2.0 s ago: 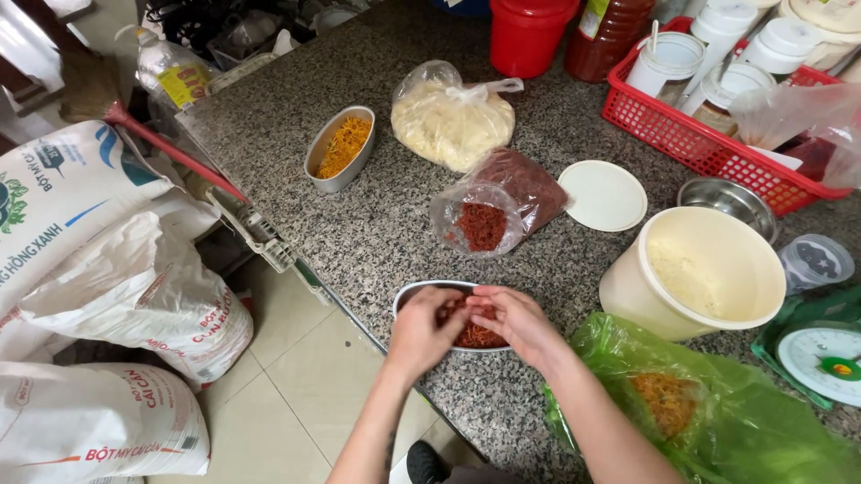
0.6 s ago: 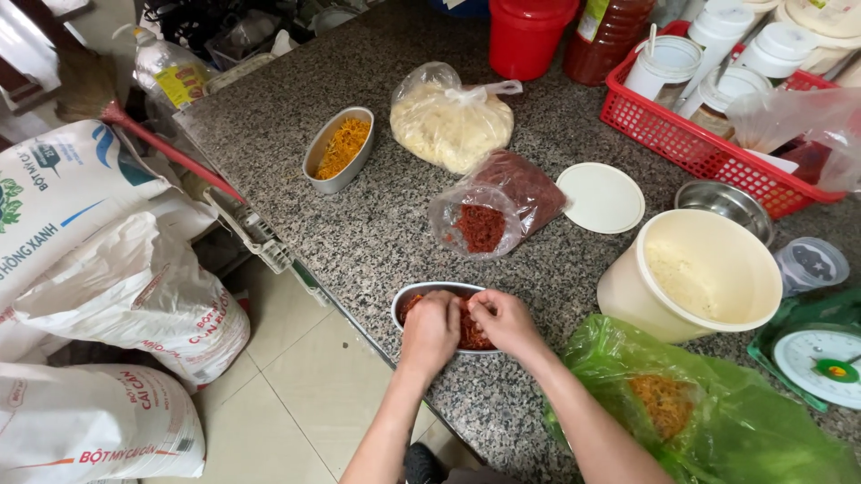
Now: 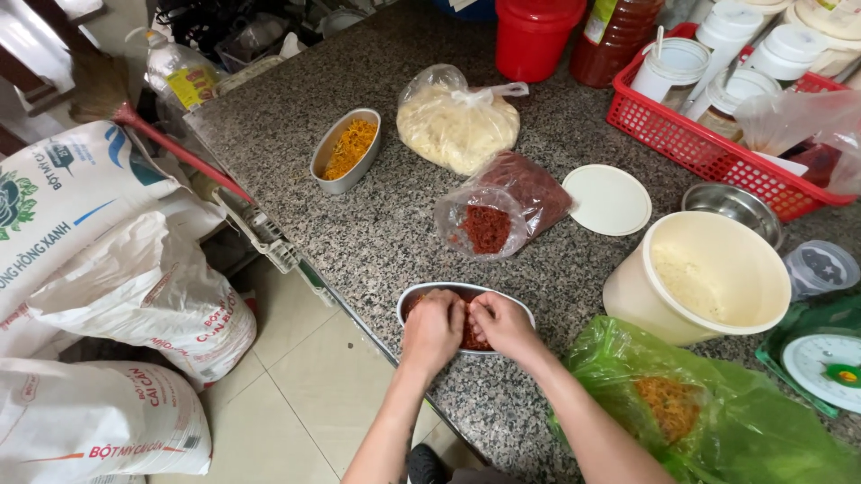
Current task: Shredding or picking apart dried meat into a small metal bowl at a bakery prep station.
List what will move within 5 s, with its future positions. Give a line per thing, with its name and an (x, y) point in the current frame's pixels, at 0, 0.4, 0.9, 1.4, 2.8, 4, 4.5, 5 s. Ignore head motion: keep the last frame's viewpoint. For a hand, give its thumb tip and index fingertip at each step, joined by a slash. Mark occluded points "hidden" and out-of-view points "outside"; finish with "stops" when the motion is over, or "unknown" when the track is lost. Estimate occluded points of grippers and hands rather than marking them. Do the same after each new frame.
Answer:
left hand: (459, 308)/(460, 312) (452, 302)/(457, 307) (463, 299)/(463, 311) (460, 311)/(465, 307) (449, 295)/(455, 293) (462, 309)/(464, 312) (457, 313)/(457, 315) (465, 319)/(463, 312)

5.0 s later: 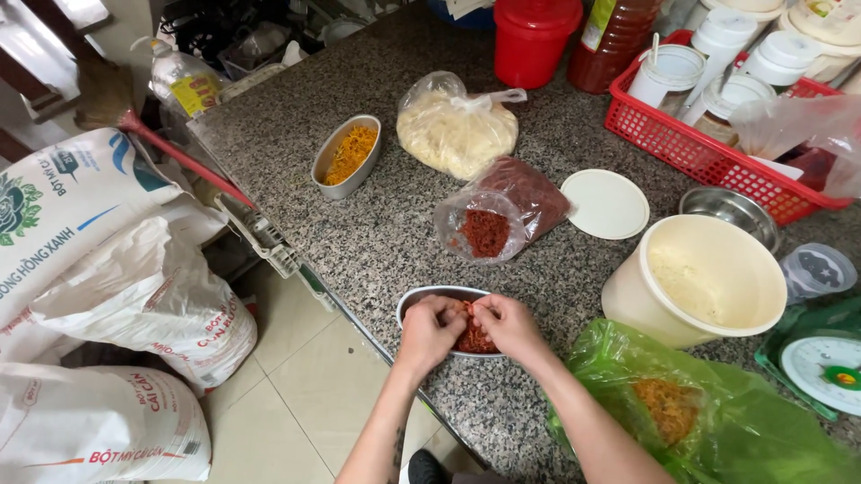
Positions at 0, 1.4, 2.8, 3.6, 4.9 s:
clump of red shredded dried meat: (468, 312) (458, 312) (468, 320) (458, 320) (487, 240)
left hand: (463, 322)/(462, 315) (471, 314)/(471, 303) (425, 317)/(436, 307) (443, 321)/(445, 316) (471, 235)/(467, 243)
right hand: (479, 313)/(473, 314) (492, 303)/(478, 290) (514, 314)/(503, 306) (473, 319)/(461, 319) (491, 249)/(498, 238)

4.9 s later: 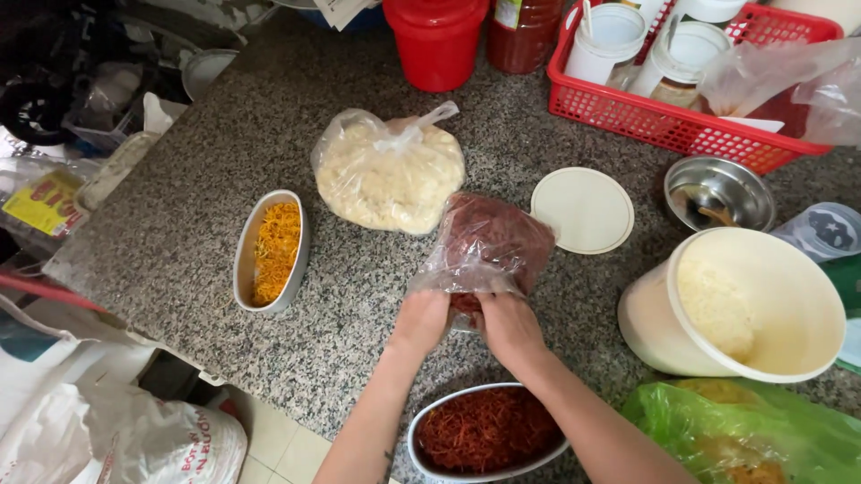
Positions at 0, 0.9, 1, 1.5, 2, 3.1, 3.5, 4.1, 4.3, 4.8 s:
clump of red shredded dried meat: (465, 301) (464, 301) (465, 302) (457, 305) (481, 345) (491, 435) (479, 429) (485, 434) (488, 427) (489, 425)
left hand: (446, 303)/(443, 310) (454, 301)/(454, 304) (455, 303)/(453, 299) (446, 307)/(440, 297) (487, 357)/(491, 337) (494, 439)/(491, 424) (464, 419)/(472, 421) (457, 443)/(465, 436) (477, 442)/(479, 423) (486, 436)/(484, 430)
right hand: (474, 314)/(478, 294) (468, 310)/(479, 308) (477, 304)/(476, 310) (478, 291)/(478, 294) (476, 302)/(477, 315) (496, 420)/(493, 418) (487, 435)/(480, 422) (503, 427)/(493, 425) (500, 428)/(490, 415) (493, 430)/(488, 426)

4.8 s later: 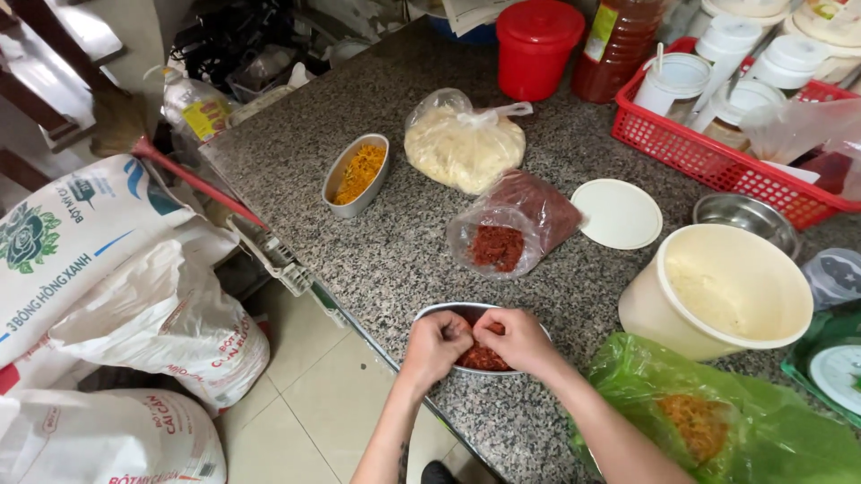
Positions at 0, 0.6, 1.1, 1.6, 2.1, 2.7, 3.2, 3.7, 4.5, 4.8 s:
left hand: (469, 342)/(468, 338) (455, 325)/(462, 323) (468, 336)/(470, 337) (470, 336)/(469, 338) (470, 335)/(465, 345) (472, 329)/(474, 329) (444, 323)/(453, 322) (464, 321)/(470, 320) (474, 335)/(474, 335) (451, 328)/(458, 330)
right hand: (476, 335)/(473, 333) (493, 320)/(491, 323) (473, 337)/(473, 333) (481, 333)/(478, 340) (491, 322)/(485, 322) (479, 324)/(477, 335) (502, 318)/(498, 327) (479, 334)/(475, 330) (476, 334)/(473, 330) (500, 329)/(494, 328)

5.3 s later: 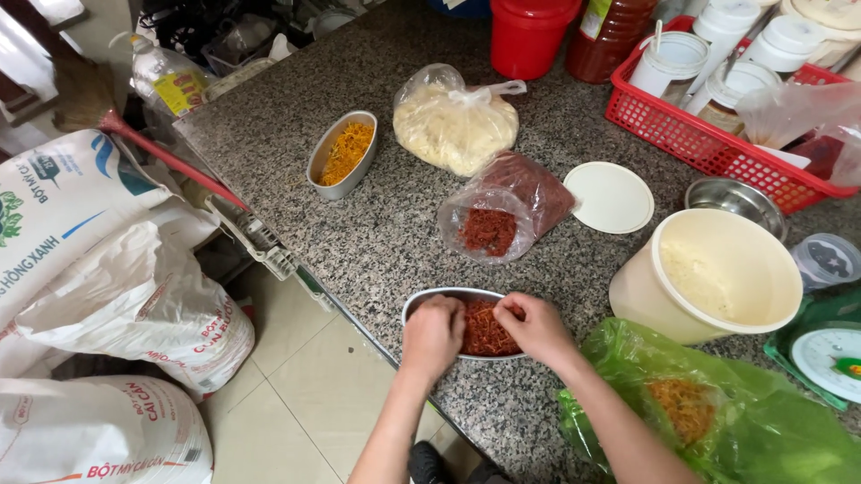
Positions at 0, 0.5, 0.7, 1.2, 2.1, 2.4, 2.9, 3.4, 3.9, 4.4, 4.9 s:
left hand: (458, 315)/(461, 312) (455, 321)/(461, 310) (489, 325)/(489, 299) (471, 312)/(475, 311) (466, 311)/(469, 316) (464, 319)/(464, 311) (469, 311)/(475, 312) (461, 320)/(467, 319) (459, 308)/(463, 311) (471, 314)/(474, 312) (460, 314)/(465, 316)
right hand: (499, 316)/(496, 316) (494, 294)/(484, 314) (503, 281)/(481, 308) (493, 305)/(479, 311) (485, 313)/(473, 307) (491, 305)/(477, 298) (486, 313)/(475, 302) (488, 308)/(478, 303) (487, 317)/(475, 303) (482, 318)/(473, 311) (490, 305)/(482, 308)

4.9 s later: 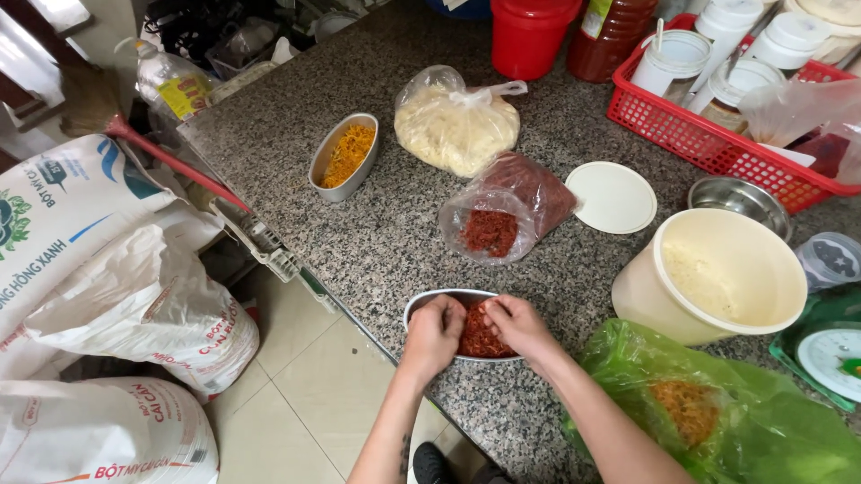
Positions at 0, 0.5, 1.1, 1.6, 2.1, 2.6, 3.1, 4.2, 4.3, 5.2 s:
left hand: (461, 316)/(465, 318) (462, 311)/(469, 315) (472, 317)/(474, 315) (465, 314)/(467, 317) (465, 326)/(464, 326) (450, 302)/(454, 307) (458, 312)/(461, 314) (462, 325)/(462, 328) (468, 328)/(466, 323) (449, 312)/(455, 312)
right hand: (491, 307)/(483, 310) (478, 316)/(472, 319) (479, 311)/(477, 299) (478, 310)/(472, 310) (489, 302)/(480, 306) (482, 314)/(476, 303) (480, 318)/(471, 303) (479, 316)/(474, 312) (477, 318)/(474, 314) (500, 307)/(496, 308)

